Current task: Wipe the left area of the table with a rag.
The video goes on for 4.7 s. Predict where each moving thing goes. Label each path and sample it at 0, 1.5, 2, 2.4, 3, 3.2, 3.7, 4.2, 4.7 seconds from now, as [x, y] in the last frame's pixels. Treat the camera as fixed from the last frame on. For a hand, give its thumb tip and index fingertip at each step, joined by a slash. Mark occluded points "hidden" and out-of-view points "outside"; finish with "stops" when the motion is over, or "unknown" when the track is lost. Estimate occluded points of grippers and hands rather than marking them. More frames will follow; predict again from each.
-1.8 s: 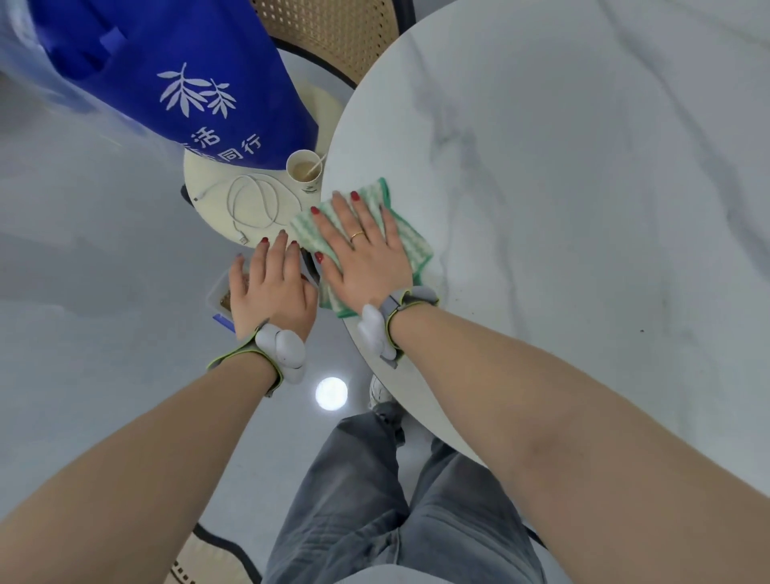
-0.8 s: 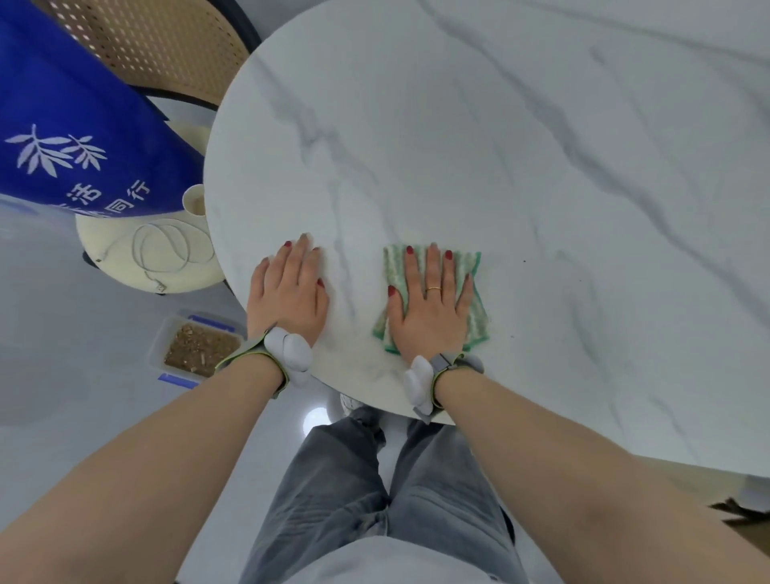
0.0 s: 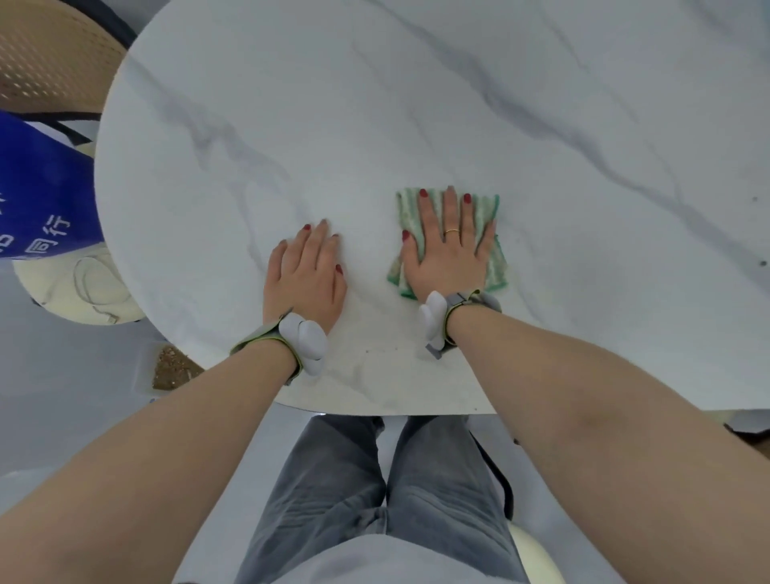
green striped rag: [449, 242] [549, 265] [484, 252] [584, 267] [543, 260] [559, 248] [680, 260] [654, 289] [671, 303]
left hand: [334, 267]/[328, 241] [409, 243]/[403, 221] [433, 254]/[422, 226] [528, 255]/[515, 230] [522, 260]/[502, 231] [534, 253]/[512, 225] [585, 263]/[562, 236] [567, 286]/[539, 253] [607, 259]/[607, 225]
right hand: [411, 235]/[430, 194] [520, 246]/[554, 216] [461, 245]/[473, 203] [569, 257]/[584, 220] [537, 261]/[540, 220] [556, 245]/[562, 202] [675, 247]/[691, 211] [650, 284]/[656, 243] [714, 280]/[724, 252]

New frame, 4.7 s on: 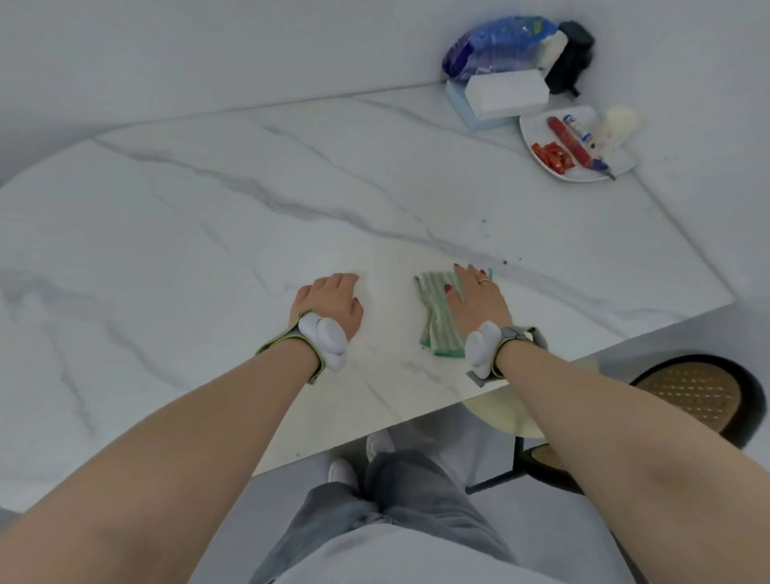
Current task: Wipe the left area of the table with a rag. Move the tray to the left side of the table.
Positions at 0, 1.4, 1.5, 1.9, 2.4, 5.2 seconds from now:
white tray with snacks, cup and key: [576, 144] [549, 166] [546, 167] [549, 164] [540, 174] [128, 167]
left hand: [353, 294]/[353, 270] [547, 174]/[547, 154] [549, 172]/[548, 155] [544, 178]/[547, 167] [520, 195]/[521, 186] [84, 226]/[73, 195]
right hand: [450, 286]/[457, 264] [593, 184]/[592, 182] [583, 186]/[579, 191] [592, 183]/[601, 174] [576, 202]/[574, 202] [120, 205]/[132, 215]

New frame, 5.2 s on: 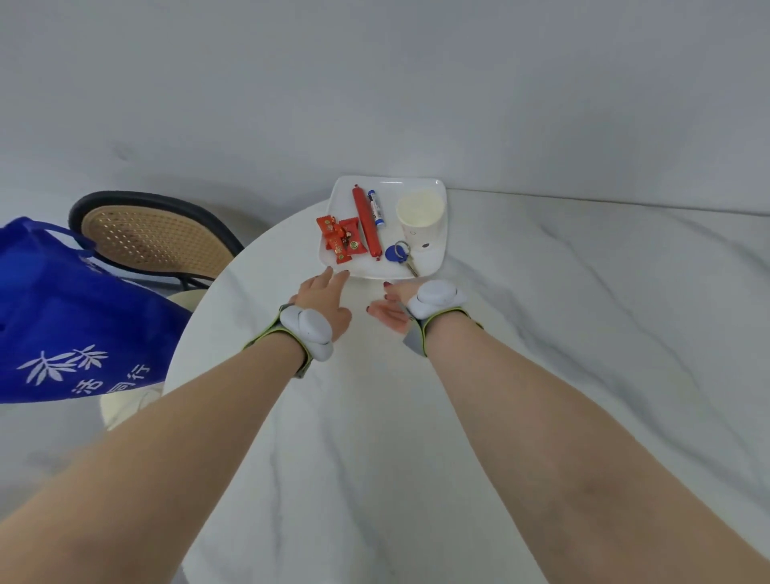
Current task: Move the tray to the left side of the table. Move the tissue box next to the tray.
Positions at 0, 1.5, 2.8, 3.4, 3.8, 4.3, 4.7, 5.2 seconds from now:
white tissue box stacked with blue box and blue packet: outside outside outside outside [760, 271] [580, 252] [527, 231] [505, 232]
left hand: [342, 306]/[342, 266] outside outside outside [769, 247]/[736, 270] [566, 221]/[544, 243] [508, 194]/[486, 211] [480, 190]/[455, 198]
right hand: [380, 295]/[381, 298] outside outside outside outside [650, 258]/[672, 268] [576, 233]/[606, 246] [549, 230]/[581, 246]

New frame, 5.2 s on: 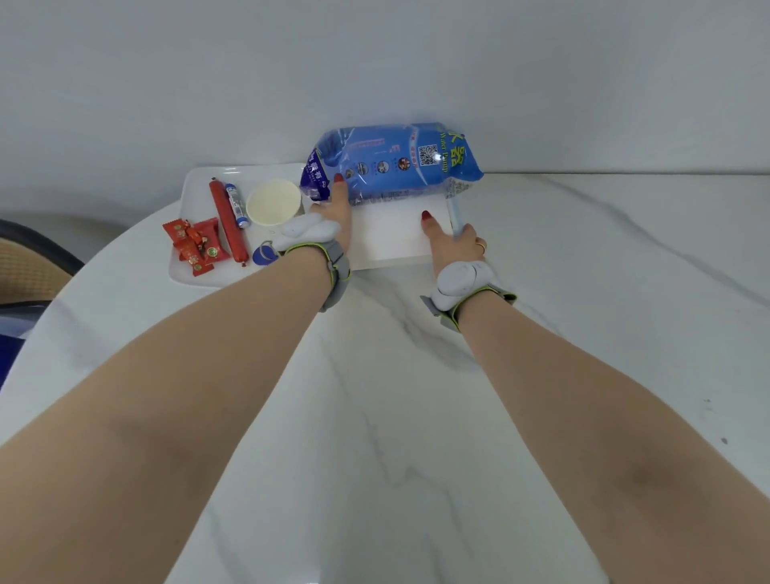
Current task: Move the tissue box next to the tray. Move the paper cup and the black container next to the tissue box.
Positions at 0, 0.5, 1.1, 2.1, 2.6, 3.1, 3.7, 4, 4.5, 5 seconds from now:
white tissue box stacked with blue box and blue packet: [392, 216] [383, 214] [386, 206] [357, 210] stops
stack of white paper cups: outside outside outside outside outside outside outside outside [718, 176] [548, 171]
black container with spout: outside outside outside outside outside outside outside outside outside [612, 174]
left hand: [340, 176]/[321, 186] [346, 257]/[305, 235] [346, 247]/[318, 231] [597, 277]/[582, 249] outside outside outside outside [766, 193]/[716, 172] [579, 189]/[537, 175]
right hand: [426, 213]/[466, 224] [421, 214]/[457, 232] [428, 217]/[467, 222] [694, 275]/[692, 254] outside outside outside outside outside [625, 179]/[648, 134]

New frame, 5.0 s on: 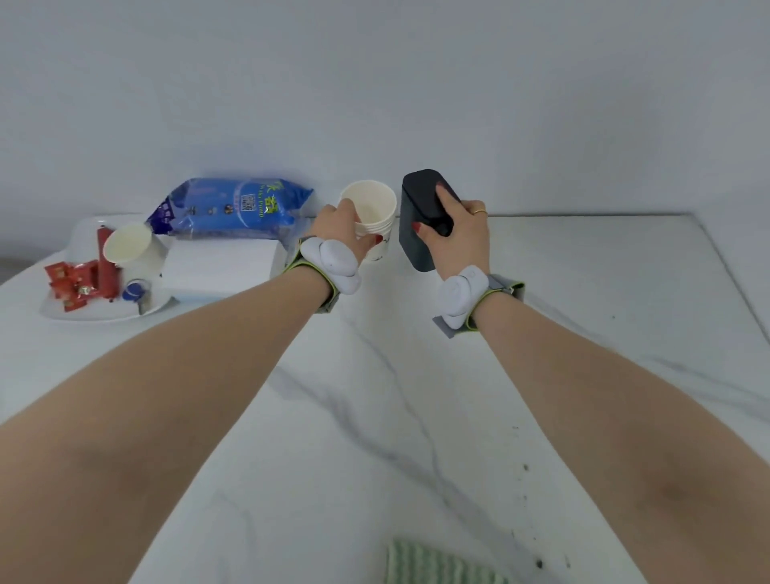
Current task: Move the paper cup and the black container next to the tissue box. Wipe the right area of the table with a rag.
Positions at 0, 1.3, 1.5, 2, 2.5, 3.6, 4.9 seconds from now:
green striped rag: [439, 567] [439, 567] [439, 567] [439, 567] outside [418, 431] [430, 254]
stack of white paper cups: [368, 217] [321, 212] stops
black container with spout: [427, 218] [363, 212] stops
left hand: [379, 233]/[350, 220] [316, 238]/[304, 205] [323, 256]/[309, 215] [328, 409]/[327, 361] [409, 583]/[401, 545] [356, 381]/[359, 358] [366, 300]/[370, 286]
right hand: [418, 224]/[438, 185] [353, 232]/[373, 185] [344, 237]/[389, 191] [411, 384]/[455, 345] outside/[482, 556] [443, 398]/[464, 365] [393, 250]/[403, 226]

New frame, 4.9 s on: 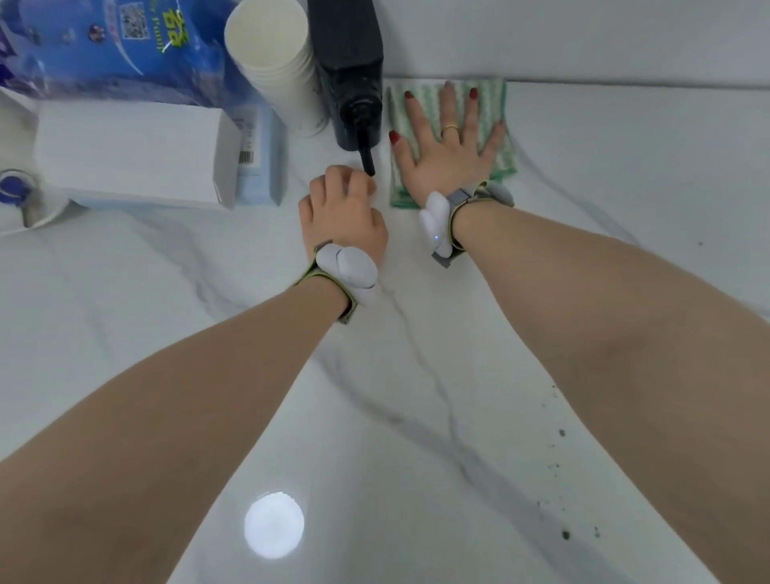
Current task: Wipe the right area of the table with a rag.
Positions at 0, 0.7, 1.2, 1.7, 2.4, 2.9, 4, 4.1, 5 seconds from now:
green striped rag: [449, 142] [567, 151] [482, 153] [612, 159] [689, 147] [616, 150] [703, 194] [657, 187] [543, 191]
left hand: [358, 213]/[364, 191] [427, 210]/[440, 203] [444, 214]/[446, 199] [507, 195]/[508, 154] [585, 187]/[576, 148] [628, 192]/[613, 170] [613, 224]/[590, 188] [593, 230]/[570, 196] [406, 268]/[381, 239]
right hand: [398, 135]/[414, 95] [541, 143]/[557, 102] [471, 157]/[477, 111] [618, 144]/[643, 108] [700, 141]/[716, 102] [649, 148]/[658, 105] [727, 183]/[754, 141] [685, 180]/[707, 136] [530, 191]/[550, 144]

